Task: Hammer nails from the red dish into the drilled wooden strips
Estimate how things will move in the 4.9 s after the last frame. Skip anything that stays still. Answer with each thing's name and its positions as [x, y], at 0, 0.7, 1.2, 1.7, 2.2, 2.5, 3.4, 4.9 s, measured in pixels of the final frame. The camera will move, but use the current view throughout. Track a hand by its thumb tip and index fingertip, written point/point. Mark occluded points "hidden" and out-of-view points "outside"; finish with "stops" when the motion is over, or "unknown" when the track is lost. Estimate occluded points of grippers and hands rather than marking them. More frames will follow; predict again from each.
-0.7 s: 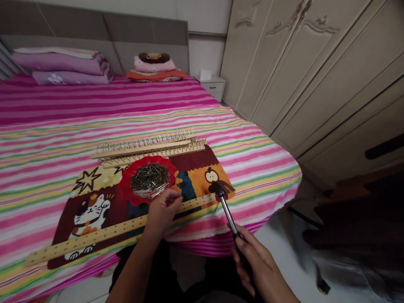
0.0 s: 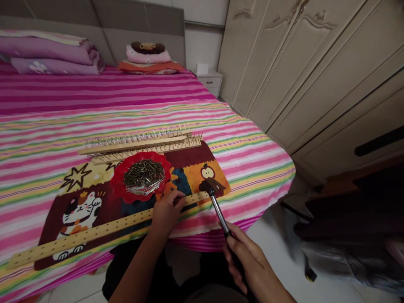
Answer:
claw hammer with black grip: [226, 231] [213, 235] [220, 229] [223, 229] [223, 231] [225, 233] [221, 234] [218, 231]
small metal nail: hidden hidden hidden hidden [147, 182] [169, 196] [177, 199] hidden
left hand: [184, 198]/[185, 200] [184, 200]/[185, 201] [178, 198]/[181, 196] [151, 185]/[153, 188] [150, 183]/[149, 183] [169, 198]/[167, 199] [176, 201]/[177, 201] [151, 185]/[153, 188]
right hand: [227, 233]/[219, 222] [212, 237]/[205, 228] [220, 233]/[214, 222] [224, 232]/[218, 222] [222, 234]/[217, 223] [224, 236]/[218, 224] [222, 238]/[215, 226] [217, 234]/[212, 222]

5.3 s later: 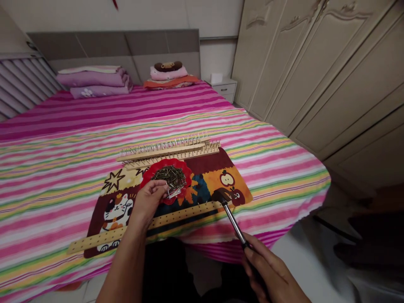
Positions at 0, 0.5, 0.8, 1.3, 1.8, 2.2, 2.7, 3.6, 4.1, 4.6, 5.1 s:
claw hammer with black grip: [243, 241] [243, 242] [243, 243] [241, 243] [231, 244] [224, 244] [238, 242] [241, 243] [241, 245] [238, 245] [222, 248]
small metal nail: [166, 185] [173, 196] [187, 203] [192, 203] [193, 206] [193, 208] hidden hidden hidden hidden hidden
small metal nail: hidden hidden hidden hidden hidden hidden hidden [171, 196] [184, 205] [185, 208] [186, 210]
left hand: [169, 185]/[165, 183] [177, 198]/[173, 193] [189, 204]/[187, 202] [192, 204]/[191, 205] [192, 207]/[193, 210] [192, 209]/[194, 212] [171, 194]/[174, 195] [175, 196]/[171, 194] [185, 206]/[184, 207] [185, 208]/[185, 209] [183, 211]/[186, 211]
right hand: [243, 243]/[236, 231] [244, 244]/[236, 232] [242, 245]/[234, 231] [241, 246]/[233, 233] [232, 248]/[222, 239] [224, 247]/[215, 242] [239, 244]/[232, 233] [241, 245]/[233, 233] [240, 248]/[231, 236] [239, 250]/[231, 237] [225, 254]/[215, 246]

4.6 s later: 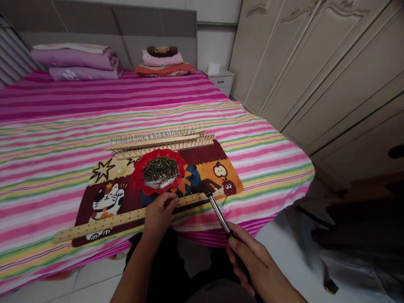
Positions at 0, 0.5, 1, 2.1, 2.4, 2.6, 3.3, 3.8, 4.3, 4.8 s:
claw hammer with black grip: [227, 231] [213, 234] [212, 232] [229, 231] [230, 233] [229, 234] [228, 234] [226, 234] [206, 233] [201, 231]
small metal nail: hidden hidden hidden [158, 181] [141, 198] [138, 212] [161, 200] [168, 200] [172, 201] [172, 200]
left hand: [177, 198]/[177, 199] [176, 200]/[178, 201] [175, 201]/[178, 202] [159, 180]/[158, 183] [140, 201]/[140, 204] [135, 214]/[133, 220] [161, 202]/[160, 202] [169, 201]/[168, 201] [170, 202]/[172, 202] [170, 202]/[172, 203]
right hand: [228, 235]/[221, 224] [215, 239]/[206, 232] [213, 236]/[206, 227] [230, 233]/[223, 223] [230, 236]/[222, 225] [228, 238]/[221, 226] [226, 239]/[219, 225] [225, 237]/[218, 227] [206, 239]/[197, 236] [200, 236]/[192, 234]

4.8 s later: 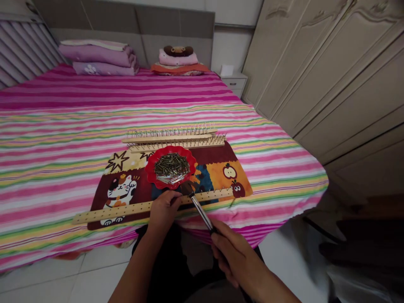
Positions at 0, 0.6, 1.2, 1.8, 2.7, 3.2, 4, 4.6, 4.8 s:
claw hammer with black grip: [211, 228] [231, 231] [238, 229] [238, 232] [235, 234] [219, 234] [225, 227] [237, 227] [235, 228]
small metal nail: hidden hidden hidden [169, 179] [172, 193] [175, 196] hidden hidden hidden
left hand: [179, 197]/[181, 199] [173, 194]/[174, 192] [173, 179]/[172, 182] [168, 180]/[168, 175] [173, 195]/[172, 191] [174, 197]/[174, 197] [169, 195]/[169, 190] [172, 179]/[172, 182] [172, 174]/[172, 177]
right hand: [210, 233]/[201, 230] [231, 233]/[222, 223] [238, 233]/[231, 222] [238, 235]/[230, 223] [236, 238]/[228, 225] [218, 237]/[209, 233] [225, 230]/[217, 220] [237, 231]/[230, 219] [236, 231]/[228, 219]

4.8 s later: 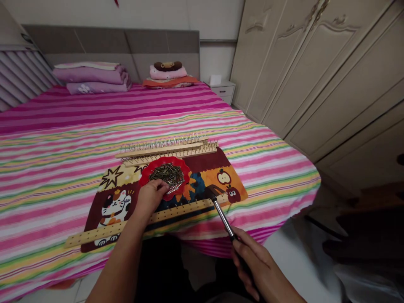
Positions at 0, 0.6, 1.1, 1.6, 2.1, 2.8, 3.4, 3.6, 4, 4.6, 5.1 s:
claw hammer with black grip: [232, 235] [231, 239] [226, 242] [223, 242] [192, 241] [231, 230] [233, 232] [232, 234] [228, 238] [224, 241] [209, 244]
small metal nail: [168, 186] [155, 196] [161, 208] [163, 209] [165, 210] hidden hidden hidden hidden hidden hidden
small metal nail: hidden hidden hidden hidden hidden hidden hidden [161, 184] [148, 206] [155, 210] [159, 211]
left hand: [167, 185]/[167, 188] [158, 198]/[156, 192] [164, 209]/[160, 206] [163, 210]/[162, 209] [163, 212]/[163, 213] [160, 194]/[163, 192] [167, 187]/[170, 183] [161, 185]/[161, 183] [151, 208]/[148, 204] [158, 210]/[154, 208] [158, 212]/[158, 213]
right hand: [232, 238]/[226, 227] [230, 243]/[224, 231] [225, 246]/[219, 235] [223, 246]/[216, 235] [192, 246]/[182, 247] [230, 232]/[224, 221] [232, 236]/[227, 224] [232, 237]/[226, 224] [228, 242]/[222, 228] [224, 245]/[219, 231] [209, 250]/[200, 243]

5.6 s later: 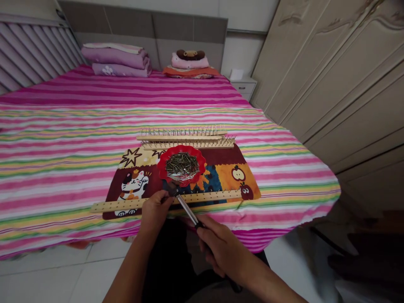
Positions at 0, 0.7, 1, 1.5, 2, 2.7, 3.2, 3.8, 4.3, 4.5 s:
claw hammer with black grip: [197, 223] [243, 226] [244, 226] [240, 228] [238, 231] [236, 233] [202, 227] [206, 225] [245, 225] [247, 223]
small metal nail: hidden hidden hidden [160, 176] [157, 192] [166, 195] [166, 197] [167, 198] hidden hidden
left hand: [173, 196]/[172, 198] [183, 178]/[185, 179] [182, 176]/[182, 180] [164, 178]/[159, 173] [161, 193]/[158, 190] [168, 195]/[165, 195] [166, 197]/[165, 199] [166, 198]/[165, 198] [170, 177]/[174, 177] [170, 177]/[172, 178]
right hand: [199, 229]/[193, 236] [246, 228]/[236, 216] [247, 227]/[238, 216] [241, 231]/[233, 218] [238, 236]/[230, 222] [236, 237]/[228, 224] [204, 233]/[196, 238] [207, 230]/[199, 228] [246, 228]/[238, 215] [249, 226]/[240, 215]

